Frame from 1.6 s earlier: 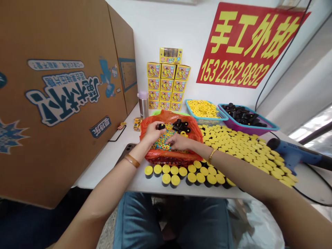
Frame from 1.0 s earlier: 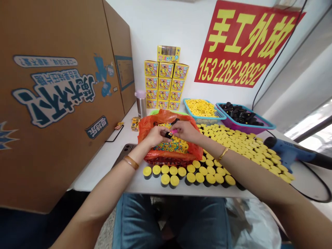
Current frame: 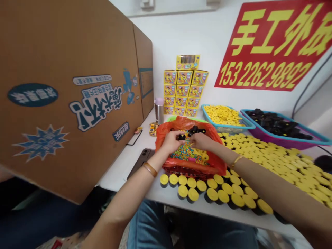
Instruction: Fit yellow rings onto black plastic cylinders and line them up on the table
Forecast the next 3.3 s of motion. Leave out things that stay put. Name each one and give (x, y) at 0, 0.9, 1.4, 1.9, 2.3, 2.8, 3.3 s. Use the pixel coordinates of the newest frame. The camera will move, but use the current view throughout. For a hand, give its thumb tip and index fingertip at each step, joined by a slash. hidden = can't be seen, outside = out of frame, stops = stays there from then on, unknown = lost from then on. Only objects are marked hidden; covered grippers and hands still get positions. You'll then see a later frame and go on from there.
black plastic cylinder: (181, 137) (190, 138) (197, 135) (200, 132) (200, 134) (199, 136) (203, 136)
yellow ring cap: hidden (193, 138) (201, 134) (198, 126) (200, 131) (199, 133) (205, 131)
left hand: (185, 143)/(186, 134) (192, 143)/(194, 134) (198, 139)/(200, 132) (202, 128)/(202, 131) (203, 129)/(201, 131) (204, 140)/(200, 130) (199, 128)/(200, 128)
right hand: (191, 147)/(191, 146) (191, 134)/(193, 136) (199, 129)/(196, 140) (196, 125)/(193, 137) (196, 127)/(195, 137) (197, 128)/(200, 141) (197, 127)/(197, 140)

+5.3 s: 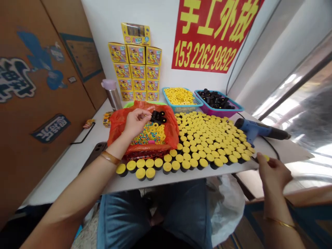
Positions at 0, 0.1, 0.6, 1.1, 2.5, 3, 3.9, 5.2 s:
black plastic cylinder: (264, 161) (253, 159) (253, 157) stops
black plastic cylinder: hidden hidden hidden hidden (135, 120) (142, 127) (138, 122) (137, 120)
yellow ring cap: (266, 158) (255, 155) stops
small pink scoop: (151, 142) (151, 142) (151, 142) (151, 142) (143, 128) (145, 124) (152, 145) hidden
left hand: (151, 117)/(150, 116) (146, 117)/(145, 116) (152, 122)/(157, 123) (153, 120)/(152, 118) (140, 124)/(138, 117) (148, 134)/(145, 126) (143, 126)/(141, 120) (146, 125)/(141, 111)
right hand: (256, 155)/(260, 161) (252, 153)/(257, 164) (255, 151)/(253, 156) (205, 135)/(204, 132) (140, 133)/(141, 129) (146, 122)/(146, 126) (155, 131)/(153, 132) (141, 120)/(140, 120)

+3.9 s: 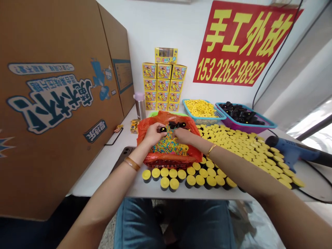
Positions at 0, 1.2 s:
left hand: (167, 134)/(165, 128) (172, 133)/(168, 120)
right hand: (177, 140)/(174, 140) (168, 128)/(167, 129)

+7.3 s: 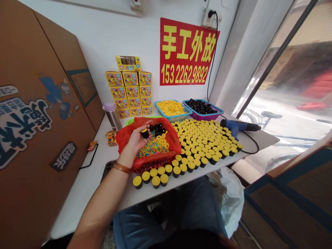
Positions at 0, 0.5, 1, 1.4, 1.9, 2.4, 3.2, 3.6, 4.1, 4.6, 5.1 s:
black plastic cylinder: (145, 134) (144, 134) (147, 134) (193, 169) (241, 152) hidden hidden (239, 152) stops
black plastic cylinder: hidden hidden hidden hidden hidden hidden hidden hidden hidden (153, 127) (140, 133)
yellow ring cap: (144, 131) (143, 130) (166, 147) (192, 165) (243, 149) hidden hidden (239, 150) stops
small pink scoop: hidden hidden hidden hidden hidden hidden hidden hidden (155, 151) (155, 150) (154, 144)
left hand: (147, 127)/(148, 126) (146, 128)/(147, 126) (151, 127)/(150, 126) (206, 162)/(203, 153) (225, 180)/(221, 166) (166, 161)/(163, 160) (146, 145)/(143, 144) (149, 131)/(153, 130) (158, 132)/(158, 132) (153, 130)/(153, 129) (146, 134)/(142, 134)

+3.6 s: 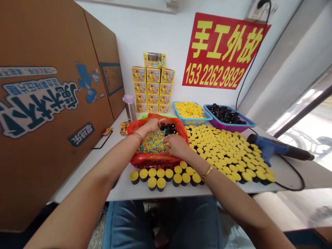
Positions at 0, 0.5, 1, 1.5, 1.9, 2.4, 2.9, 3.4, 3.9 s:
black plastic cylinder: hidden hidden (164, 126) (149, 128) (153, 135) (157, 140) (153, 133) (153, 133) (155, 134)
small pink scoop: hidden (161, 150) (162, 149) (161, 143) (160, 138) (157, 136) (162, 149) (164, 153) (164, 153)
left hand: (160, 129)/(164, 129) (170, 132)/(170, 132) (163, 129)/(164, 127) (155, 131)/(151, 130) (157, 142)/(156, 135) (161, 148)/(159, 141) (158, 138)/(154, 133) (159, 139)/(155, 133) (161, 140)/(158, 133)
right hand: (164, 147)/(161, 147) (161, 154)/(158, 156) (163, 150)/(159, 149) (159, 153)/(155, 157) (160, 141)/(159, 136) (158, 136)/(157, 136) (161, 147)/(162, 148) (171, 142)/(170, 142) (164, 140)/(167, 138)

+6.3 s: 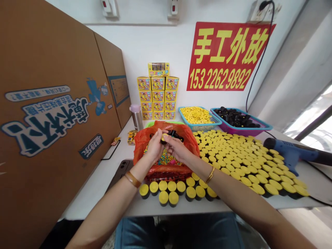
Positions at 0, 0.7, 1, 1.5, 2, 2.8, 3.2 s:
black plastic cylinder: (164, 140) (169, 141) (169, 141) (140, 129) (186, 142) (202, 149) (198, 160)
yellow ring cap: (163, 138) (170, 138) (170, 138) (141, 125) (166, 134) (202, 146) (198, 156)
left hand: (162, 129)/(168, 133) (172, 140)/(174, 132) (175, 142)/(171, 128) (151, 129)/(147, 124) (191, 151)/(186, 131) (171, 170)/(170, 168) (166, 171)/(163, 170)
right hand: (164, 136)/(167, 143) (170, 130)/(172, 145) (168, 136)/(173, 144) (169, 145)/(172, 147) (190, 138)/(189, 136) (203, 151)/(202, 146) (197, 161)/(193, 156)

